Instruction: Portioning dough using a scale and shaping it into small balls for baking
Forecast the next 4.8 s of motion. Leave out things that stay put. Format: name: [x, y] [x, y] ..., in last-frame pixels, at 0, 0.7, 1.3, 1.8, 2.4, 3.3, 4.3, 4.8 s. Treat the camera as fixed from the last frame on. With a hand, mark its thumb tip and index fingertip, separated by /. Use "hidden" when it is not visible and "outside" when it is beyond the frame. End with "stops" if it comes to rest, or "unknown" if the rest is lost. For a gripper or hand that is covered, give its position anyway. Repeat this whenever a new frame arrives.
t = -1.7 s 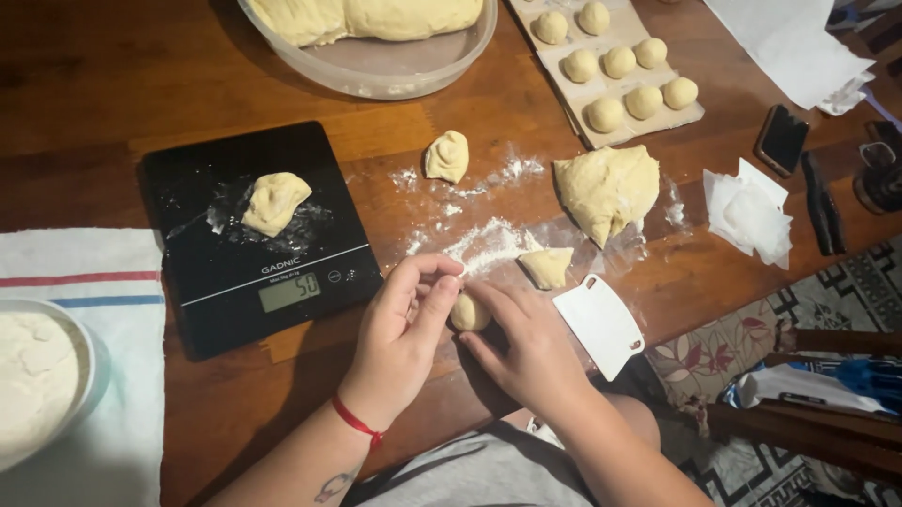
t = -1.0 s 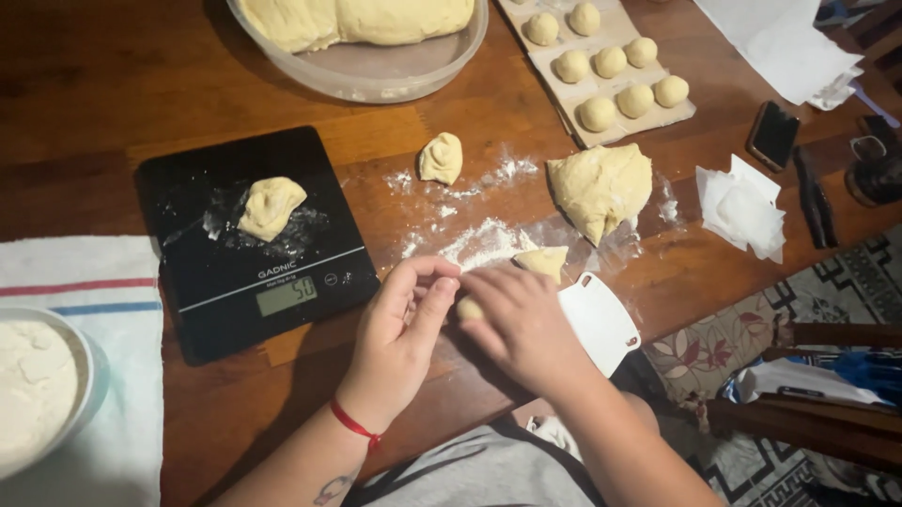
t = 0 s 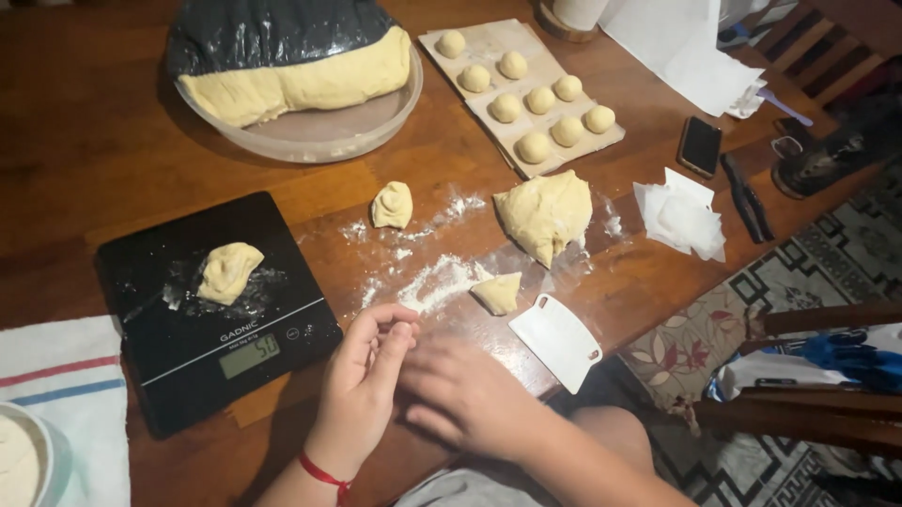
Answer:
small dough ball: hidden [471, 368] [466, 358] [466, 368] [460, 369] [474, 346] [544, 44] [542, 57]
left hand: [403, 332]/[414, 321] [408, 335]/[419, 326] [433, 352]/[435, 336] [436, 379]/[456, 355] [429, 355]/[441, 330] [410, 357]/[422, 333] unknown
right hand: [405, 416]/[390, 379] [489, 395]/[488, 346] [481, 376]/[474, 340] [482, 385]/[474, 354] [472, 390]/[454, 350] [478, 354]/[459, 326] [541, 51]/[546, 34] [561, 42]/[566, 28]

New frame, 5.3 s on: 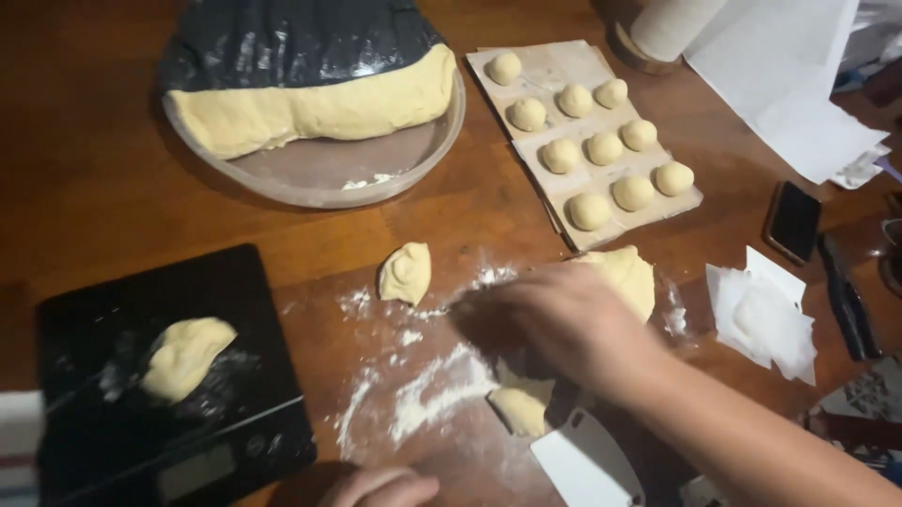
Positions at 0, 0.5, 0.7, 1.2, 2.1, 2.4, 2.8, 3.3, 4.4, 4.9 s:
small portion of dough: [404, 273] [412, 268] [418, 277] [420, 267] [444, 441] [441, 454] [441, 457] [407, 478] [441, 461] [426, 488]
right hand: [516, 300]/[500, 300] [425, 283]/[424, 283] [435, 308]/[434, 303] [435, 296]/[413, 273] [462, 481]/[456, 460] outside/[452, 490] outside outside outside outside

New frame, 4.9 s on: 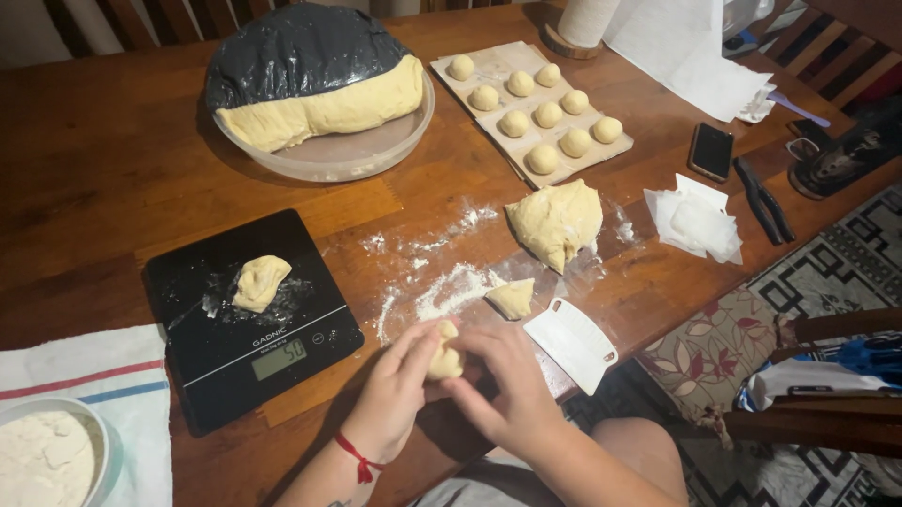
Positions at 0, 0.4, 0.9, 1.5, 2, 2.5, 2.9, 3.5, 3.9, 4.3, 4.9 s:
small portion of dough: [444, 355] [437, 362] [458, 329] [434, 358] [440, 362] [439, 367] [441, 367] [437, 370] [424, 362] [435, 365] [441, 377]
left hand: [435, 335]/[456, 324] [441, 348]/[459, 320] [453, 346]/[444, 311] [440, 342]/[451, 323] [441, 338]/[463, 337] [436, 333]/[457, 339] [439, 339]/[460, 345] [431, 336]/[462, 335] [423, 332]/[445, 334] [437, 341]/[458, 342] [459, 362]/[476, 341]
right hand: [447, 381]/[451, 342] [446, 389]/[445, 348] [472, 352]/[475, 319] [444, 394]/[446, 355] [455, 383]/[454, 357] [448, 387]/[451, 356] [453, 380]/[460, 353] [452, 377]/[448, 349] [444, 377]/[445, 346] [439, 384]/[426, 336] [452, 364]/[419, 380]

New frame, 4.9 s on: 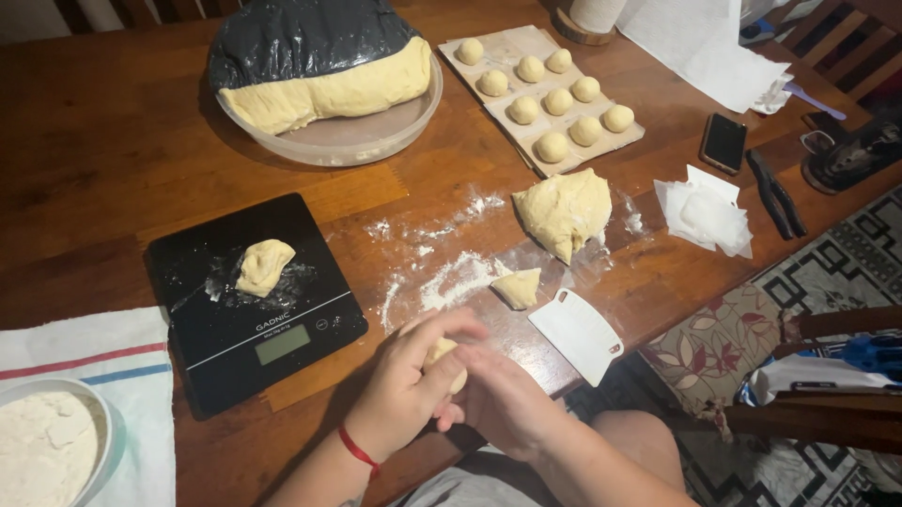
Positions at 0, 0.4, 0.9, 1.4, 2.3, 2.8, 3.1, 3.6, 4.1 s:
small portion of dough: [447, 365] [454, 347] hidden hidden [387, 320] [406, 309] [404, 309] [386, 332] [412, 317]
left hand: [466, 350]/[482, 329] [400, 387]/[372, 264] [279, 307]/[313, 262] [279, 307]/[323, 269] [274, 304]/[323, 272] [273, 301]/[326, 273] [276, 299]/[328, 275] [277, 299]/[332, 276] [284, 302]/[339, 279]
right hand: [457, 351]/[423, 367] [469, 347]/[440, 334] [393, 356]/[381, 314] [387, 377]/[366, 344] [375, 339]/[374, 283] [419, 336]/[398, 287] [409, 329]/[397, 294] [382, 356]/[363, 310] [435, 336]/[411, 294]

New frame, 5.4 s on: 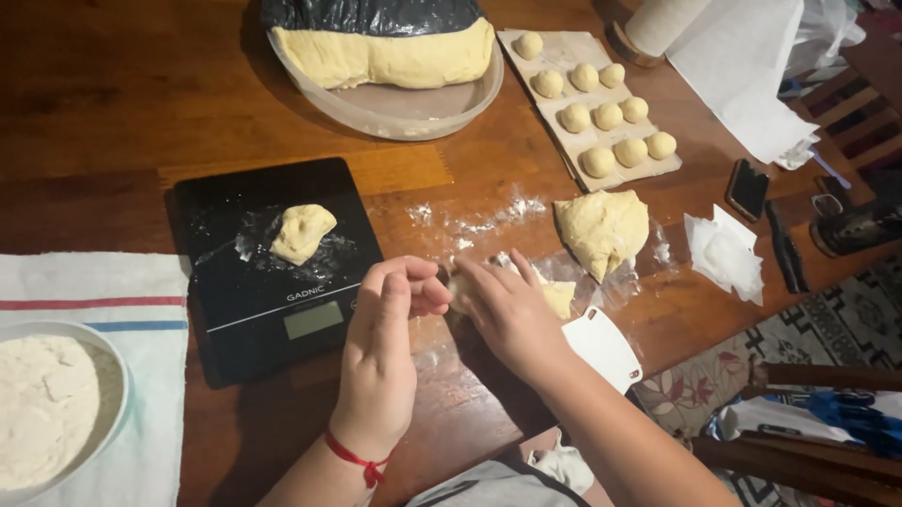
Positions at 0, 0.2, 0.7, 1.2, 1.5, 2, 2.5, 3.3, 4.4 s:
small portion of dough: [461, 293] [461, 288] [463, 276] [485, 334] [499, 326] hidden hidden hidden [534, 355]
left hand: [389, 285]/[432, 275] [382, 282]/[429, 274] [381, 282]/[431, 273] [388, 282]/[434, 275] [400, 287]/[438, 280] [404, 282]/[440, 287] [448, 301]/[477, 318] [451, 303]/[474, 317] [528, 381]/[552, 329]
right hand: [461, 301]/[457, 264] [424, 298]/[408, 265] [468, 300]/[460, 252] [487, 314]/[484, 298] [511, 332]/[507, 306] [502, 326]/[493, 299] [512, 333]/[492, 300] [529, 376]/[509, 348] [687, 341]/[691, 322]

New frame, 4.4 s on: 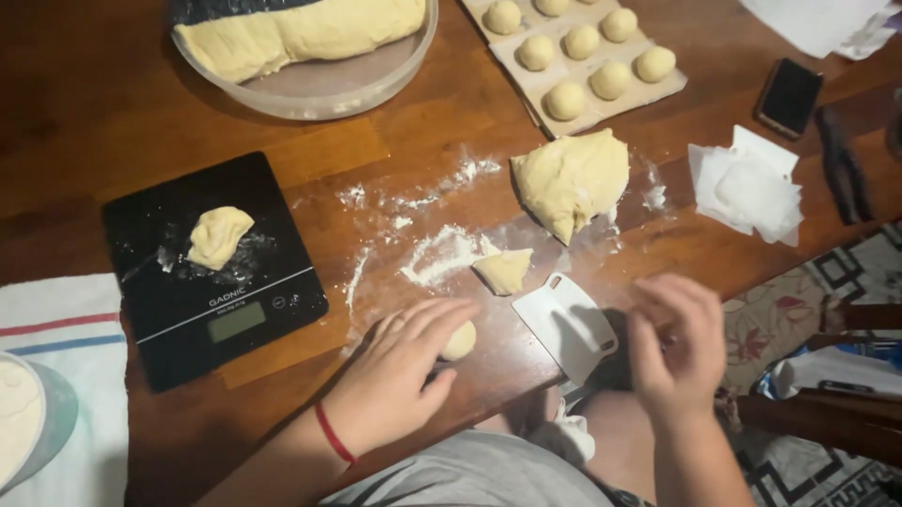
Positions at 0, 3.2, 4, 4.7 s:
small portion of dough: [457, 338] outside stops
left hand: [450, 367]/[476, 308] outside [506, 13]/outside [540, 52]/[550, 35]
right hand: [642, 307]/[640, 285] [643, 225]/[628, 226] [647, 231]/[646, 212] [633, 229]/[639, 213]

